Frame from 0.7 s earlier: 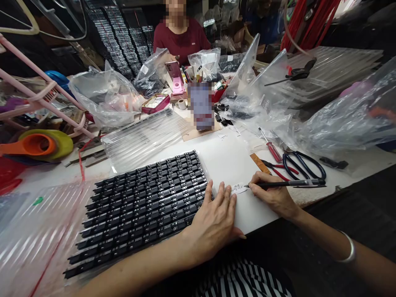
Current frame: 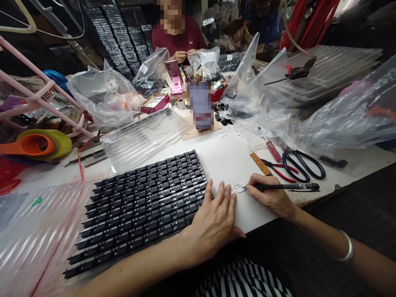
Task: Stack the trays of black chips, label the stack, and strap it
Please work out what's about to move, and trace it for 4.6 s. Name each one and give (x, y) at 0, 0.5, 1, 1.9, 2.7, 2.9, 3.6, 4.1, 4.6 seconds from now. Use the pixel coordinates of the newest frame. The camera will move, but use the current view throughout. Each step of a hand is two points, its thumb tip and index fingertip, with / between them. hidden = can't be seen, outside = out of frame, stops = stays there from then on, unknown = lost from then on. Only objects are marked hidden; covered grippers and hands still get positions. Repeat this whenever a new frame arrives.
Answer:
black pen: (282, 187) (286, 190) (274, 197) (276, 197) (278, 195) (276, 197) (278, 196) (278, 195) (282, 186)
right hand: (248, 185)/(252, 193) (248, 187)/(250, 189) (241, 193)/(245, 200) (243, 192)/(247, 200) (244, 192)/(249, 200) (245, 192)/(250, 200) (245, 192)/(250, 200) (246, 190)/(252, 199) (247, 188)/(253, 196)

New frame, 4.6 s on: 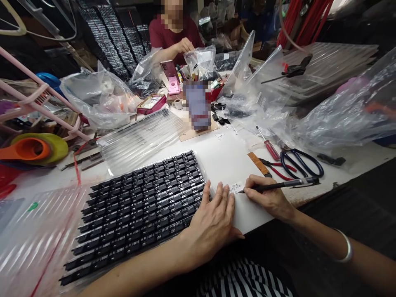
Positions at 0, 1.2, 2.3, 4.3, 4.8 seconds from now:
black pen: (280, 186) (280, 192) (284, 190) (247, 162) (247, 162)
small white paper label: (236, 187) (236, 187) (236, 187) (207, 253) (203, 267)
right hand: (245, 189)/(251, 196) (247, 189)/(254, 197) (250, 186)/(255, 194) (217, 233)/(209, 239) (213, 242)/(207, 253)

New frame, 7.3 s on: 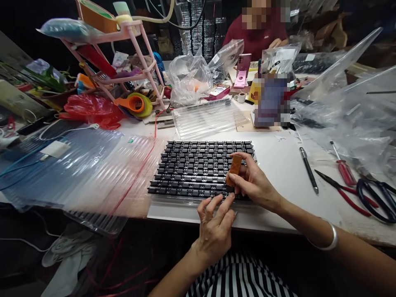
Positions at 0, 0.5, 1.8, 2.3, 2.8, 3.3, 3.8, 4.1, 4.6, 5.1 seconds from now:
small white paper label: hidden hidden hidden hidden hidden hidden (225, 214) (245, 226) (242, 175) (240, 174)
flat orange-handled blade: (234, 171) (233, 173) (229, 171) (232, 170) (227, 170) (226, 170) (283, 180) (311, 185) stops
left hand: (228, 216)/(237, 215) (226, 217)/(237, 215) (226, 217)/(236, 217) (226, 218)/(237, 218) (225, 217)/(237, 217) (226, 216)/(237, 217) (219, 223)/(226, 223) (239, 232)/(245, 238) (94, 215)/(90, 214) (96, 216)/(93, 222)
right hand: (230, 175)/(231, 159) (229, 177)/(228, 161) (220, 175)/(222, 156) (224, 175)/(226, 158) (217, 177)/(220, 162) (215, 176)/(221, 161) (299, 171)/(297, 162) (260, 230)/(255, 223) (251, 171)/(253, 175) (249, 171)/(248, 172)

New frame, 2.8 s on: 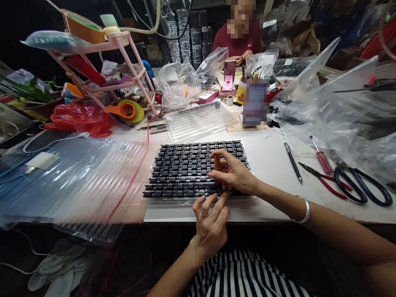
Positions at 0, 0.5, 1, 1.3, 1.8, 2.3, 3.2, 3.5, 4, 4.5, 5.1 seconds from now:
small white paper label: hidden hidden (219, 209) (238, 219) (234, 172) (232, 171) (230, 171) (230, 170) (235, 171) stops
flat orange-handled blade: (218, 167) (217, 167) (269, 172) (295, 175) stops
clear ribbed tray with green sticker: (100, 183) (100, 183) (100, 183) (100, 183) (100, 183) (100, 188) (80, 188) (122, 162) (202, 169) (199, 168) (204, 172)
left hand: (220, 213)/(231, 212) (220, 212)/(231, 211) (214, 218)/(220, 217) (232, 224)/(238, 229) (89, 224)/(84, 224) (89, 226)/(87, 233) (60, 243)/(45, 237) (89, 213)/(84, 198) (149, 164)/(149, 157) (151, 164)/(149, 157) (151, 169)/(152, 164)
right hand: (209, 175)/(211, 160) (206, 174)/(212, 160) (284, 164)/(282, 156) (250, 219)/(245, 213) (241, 167)/(242, 171) (239, 168)/(238, 169) (235, 193)/(231, 175) (234, 191)/(231, 175) (242, 188)/(227, 181) (271, 183)/(256, 169) (250, 165)/(247, 155)

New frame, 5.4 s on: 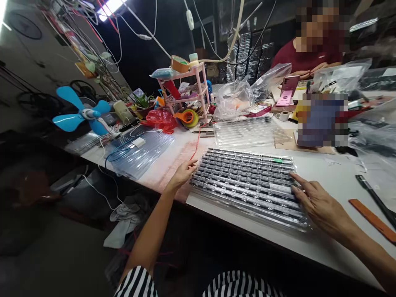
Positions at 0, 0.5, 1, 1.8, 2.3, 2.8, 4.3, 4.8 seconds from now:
small white paper label: (280, 189) (280, 189) (280, 189) (289, 223) outside hidden hidden hidden
tray of black chips: (243, 183) (242, 178) (242, 177) (249, 201) (323, 272) outside outside outside
clear ribbed tray with green sticker: (243, 181) (241, 176) (240, 174) (248, 198) (321, 268) outside outside outside
left hand: (199, 166)/(199, 160) (204, 160)/(204, 158) (206, 159)/(203, 159) (219, 167)/(215, 164) (272, 188)/(262, 175) outside outside outside
right hand: (294, 186)/(290, 174) (298, 186)/(287, 170) (291, 180)/(286, 168) (314, 226)/(311, 206) outside unknown

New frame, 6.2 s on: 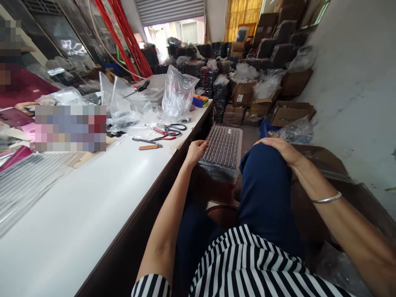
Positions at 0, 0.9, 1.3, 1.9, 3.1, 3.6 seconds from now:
left hand: (207, 142)/(209, 144) (222, 146)/(221, 138) (214, 141)/(212, 135) (209, 144)/(206, 142) (203, 132)/(202, 135) unknown
right hand: (261, 140)/(255, 145) (226, 140)/(225, 135) (222, 139)/(225, 134) (222, 141)/(221, 136) stops

